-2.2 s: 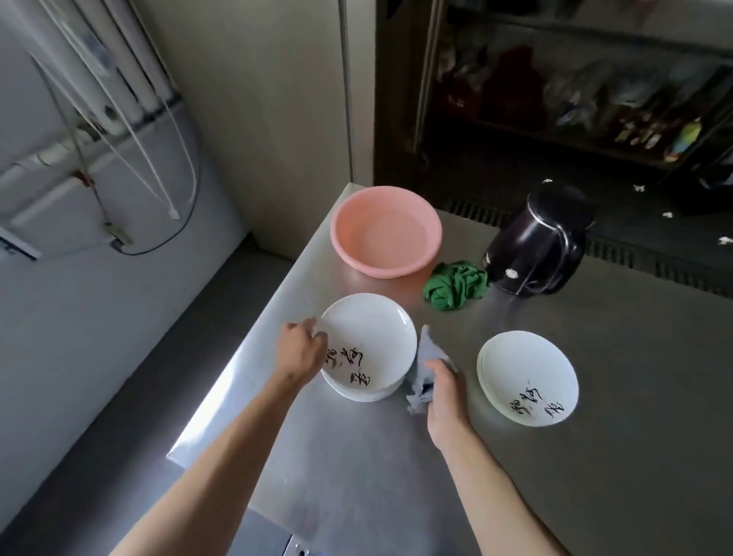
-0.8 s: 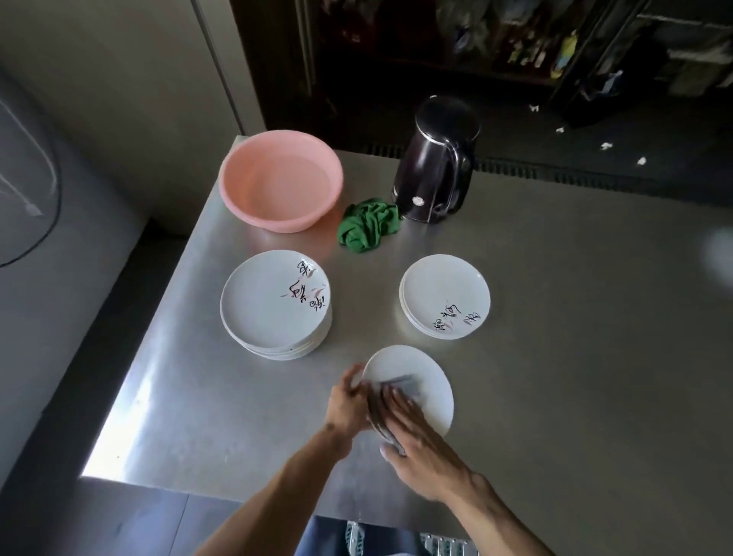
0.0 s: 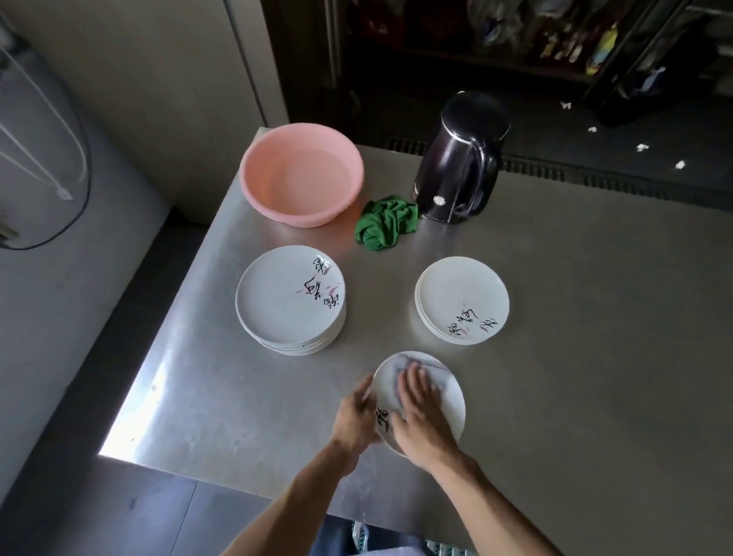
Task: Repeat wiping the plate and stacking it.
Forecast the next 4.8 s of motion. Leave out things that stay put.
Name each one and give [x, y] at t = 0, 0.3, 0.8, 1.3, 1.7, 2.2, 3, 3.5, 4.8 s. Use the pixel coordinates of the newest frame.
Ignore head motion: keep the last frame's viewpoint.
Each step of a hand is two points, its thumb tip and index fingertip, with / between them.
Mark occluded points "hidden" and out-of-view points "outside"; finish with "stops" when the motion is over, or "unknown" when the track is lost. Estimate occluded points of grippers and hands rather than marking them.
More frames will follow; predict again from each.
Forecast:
white plate with calligraphy: [419, 400] [395, 392] [410, 391] [395, 401] [387, 389] [411, 399] [391, 405] [393, 408] [399, 415]
gray-blue wiping cloth: [405, 378] [426, 374] [374, 379] [418, 370] [421, 371] [370, 387] [399, 379] [423, 382] [404, 383]
left hand: [373, 394]/[386, 373] [353, 393]/[363, 377] [366, 402]/[386, 375] [361, 401]/[362, 381] [358, 405]/[369, 374] [372, 417]/[381, 382] [358, 415]/[369, 378] [354, 413]/[356, 385] [377, 389]/[385, 403]
right hand: [395, 407]/[404, 366] [404, 400]/[423, 364] [377, 415]/[373, 369] [401, 395]/[409, 356] [399, 394]/[413, 357] [376, 413]/[376, 370] [389, 405]/[391, 365] [405, 409]/[416, 370] [391, 410]/[401, 371]

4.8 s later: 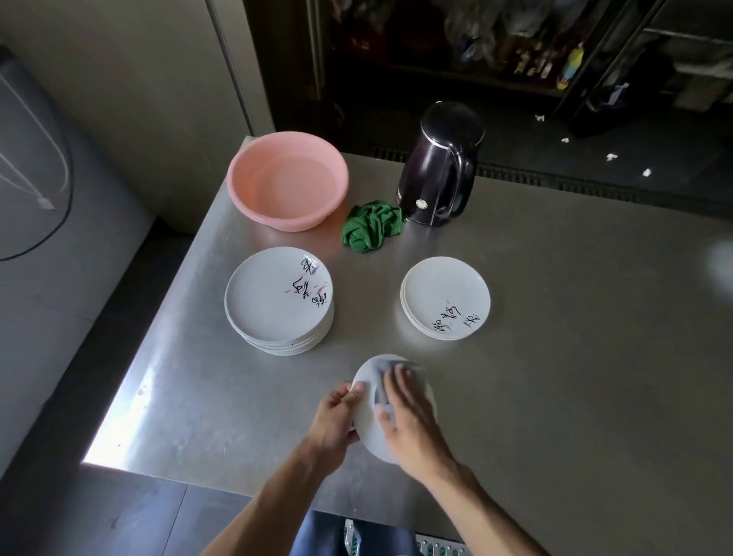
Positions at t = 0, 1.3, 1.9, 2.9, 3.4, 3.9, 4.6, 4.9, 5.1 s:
white plate with calligraphy: [387, 408] [378, 403] [379, 423] [378, 402] [379, 411] [384, 400] [390, 403] [381, 400] [374, 393]
gray-blue wiping cloth: [392, 377] [400, 364] [367, 377] [391, 362] [358, 367] [402, 354] [412, 355] [388, 350] [378, 352]
left hand: [366, 383]/[373, 397] [367, 405]/[359, 404] [370, 412]/[368, 396] [366, 407]/[366, 389] [373, 408]/[380, 391] [372, 399]/[373, 379] [374, 403]/[376, 378] [374, 404]/[370, 380] [372, 393]/[371, 371]
right hand: [379, 403]/[389, 366] [399, 367]/[392, 342] [372, 407]/[367, 376] [394, 375]/[391, 342] [370, 396]/[358, 367] [396, 365]/[397, 336] [404, 361]/[405, 335] [386, 384]/[384, 354] [370, 382]/[367, 352]

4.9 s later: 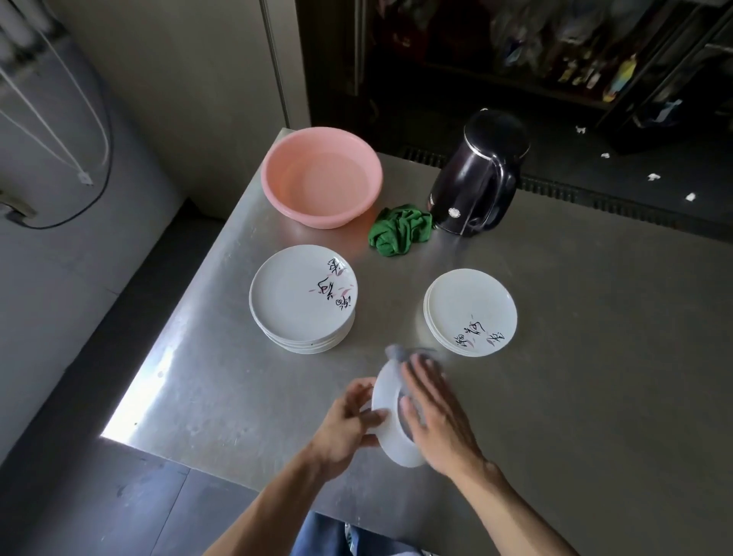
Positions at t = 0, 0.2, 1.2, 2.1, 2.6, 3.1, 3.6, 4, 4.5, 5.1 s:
white plate with calligraphy: [397, 413] [391, 405] [415, 416] [432, 339] [461, 312] [470, 310] stops
white plate with calligraphy: [304, 293] [304, 293] [304, 293] [304, 293] [304, 293] [304, 293] [304, 293] [304, 293] [307, 295] [363, 306]
gray-blue wiping cloth: [408, 361] [398, 362] [475, 408] [483, 419] [471, 411] [483, 407] [463, 392] [398, 348] [358, 308] [409, 342]
left hand: [389, 415]/[387, 390] [389, 404]/[389, 380] [367, 384]/[383, 389] [383, 331]/[397, 331] [418, 315]/[423, 318] [427, 314]/[439, 319] [429, 336]/[432, 324] [394, 291]/[398, 296] [254, 294]/[260, 281] [317, 280]/[319, 277]
right hand: [404, 396]/[403, 365] [387, 393]/[386, 361] [465, 399]/[466, 413] [504, 404]/[489, 398] [497, 398]/[489, 386] [508, 393]/[497, 381] [488, 375]/[475, 366] [409, 343]/[403, 333] [356, 312]/[352, 304] [415, 334]/[409, 311]

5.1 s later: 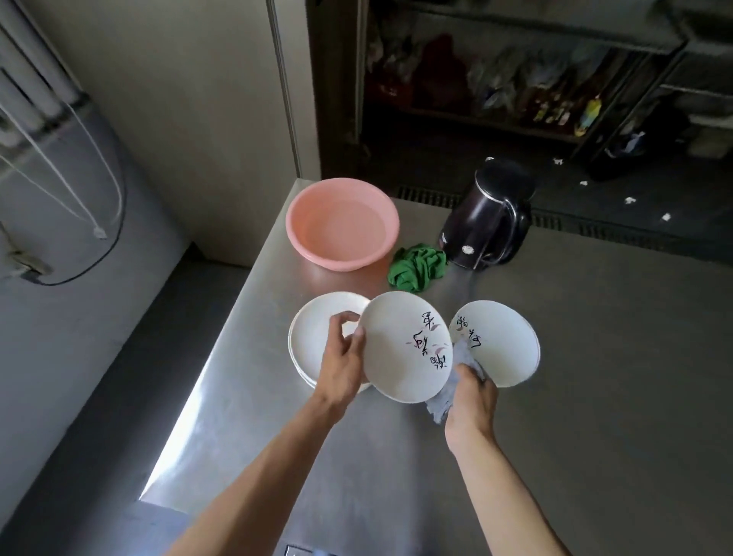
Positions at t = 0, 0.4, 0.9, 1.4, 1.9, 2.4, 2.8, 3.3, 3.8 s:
white plate with calligraphy: [404, 347] [459, 419] [438, 430] [439, 427] [451, 431] [439, 436] [439, 439] [424, 425] [438, 441]
gray-blue wiping cloth: [452, 379] [490, 408] [434, 446] [421, 431] [409, 409] [450, 403] [419, 403] [454, 403] [463, 407]
left hand: [360, 325]/[361, 322] [425, 393]/[437, 384] [400, 417]/[410, 408] [398, 410]/[410, 399] [412, 422]/[421, 407] [408, 423]/[412, 407] [406, 445]/[404, 421] [403, 447]/[410, 413] [412, 450]/[420, 418]
right hand: [456, 371]/[451, 349] [483, 414]/[501, 391] [431, 477]/[421, 448] [420, 466]/[409, 432] [416, 426]/[412, 399] [431, 424]/[438, 398] [420, 422]/[417, 401] [433, 413]/[441, 397] [437, 421]/[448, 404]

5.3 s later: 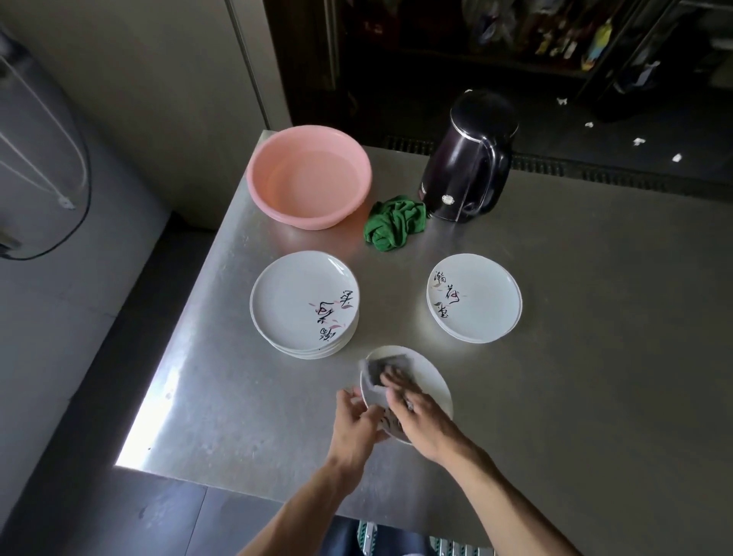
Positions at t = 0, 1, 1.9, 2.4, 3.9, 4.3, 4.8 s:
white plate with calligraphy: [408, 394] [403, 402] [425, 395] [418, 396] [405, 418] [411, 415] [403, 407]
gray-blue wiping cloth: [386, 375] [438, 372] [484, 393] [402, 402] [398, 366] [393, 364] [406, 356]
left hand: [379, 413]/[372, 399] [376, 410]/[370, 373] [375, 373]/[391, 381] [382, 385]/[399, 389] [400, 410]/[405, 385] [404, 407]/[406, 387] [390, 396]/[396, 385]
right hand: [387, 392]/[385, 374] [418, 387]/[430, 378] [473, 381]/[476, 396] [399, 434]/[400, 393] [400, 392]/[400, 358] [403, 389]/[398, 358] [406, 372]/[409, 340]

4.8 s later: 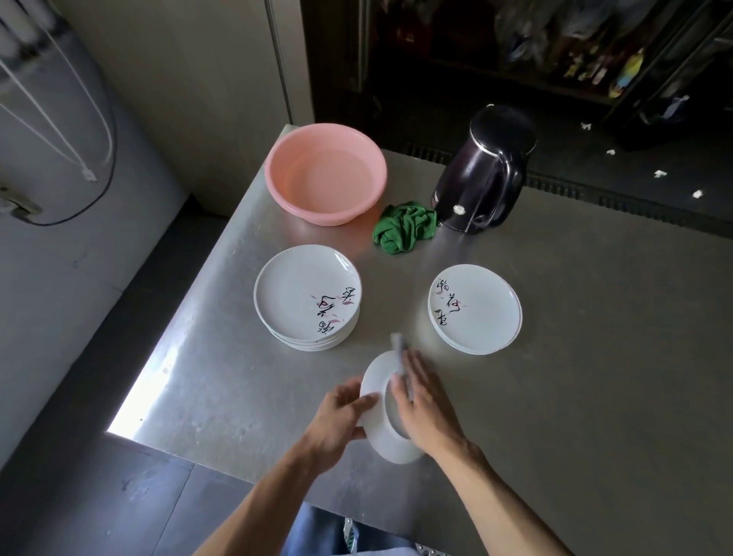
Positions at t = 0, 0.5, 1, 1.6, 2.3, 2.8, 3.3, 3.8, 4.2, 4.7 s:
white plate with calligraphy: [392, 407] [391, 394] [389, 411] [378, 403] [389, 409] [402, 405] [398, 402] [413, 366] [428, 409] [435, 368]
gray-blue wiping cloth: [401, 358] [413, 357] [396, 362] [380, 359] [376, 355] [382, 365] [423, 360] [438, 384] [479, 396] [418, 382]
left hand: [380, 395]/[388, 385] [378, 397]/[375, 392] [381, 397]/[386, 390] [379, 396]/[386, 385] [379, 394]/[387, 380] [390, 401]/[395, 389] [378, 397]/[384, 386] [394, 348]/[399, 347] [380, 381]/[397, 382] [382, 355]/[402, 355]
right hand: [398, 373]/[406, 343] [404, 360]/[412, 336] [390, 386]/[396, 355] [384, 387]/[384, 355] [387, 377]/[381, 349] [384, 392]/[379, 362] [409, 371]/[418, 341] [430, 383]/[435, 358] [473, 397]/[470, 382] [420, 418]/[408, 387]

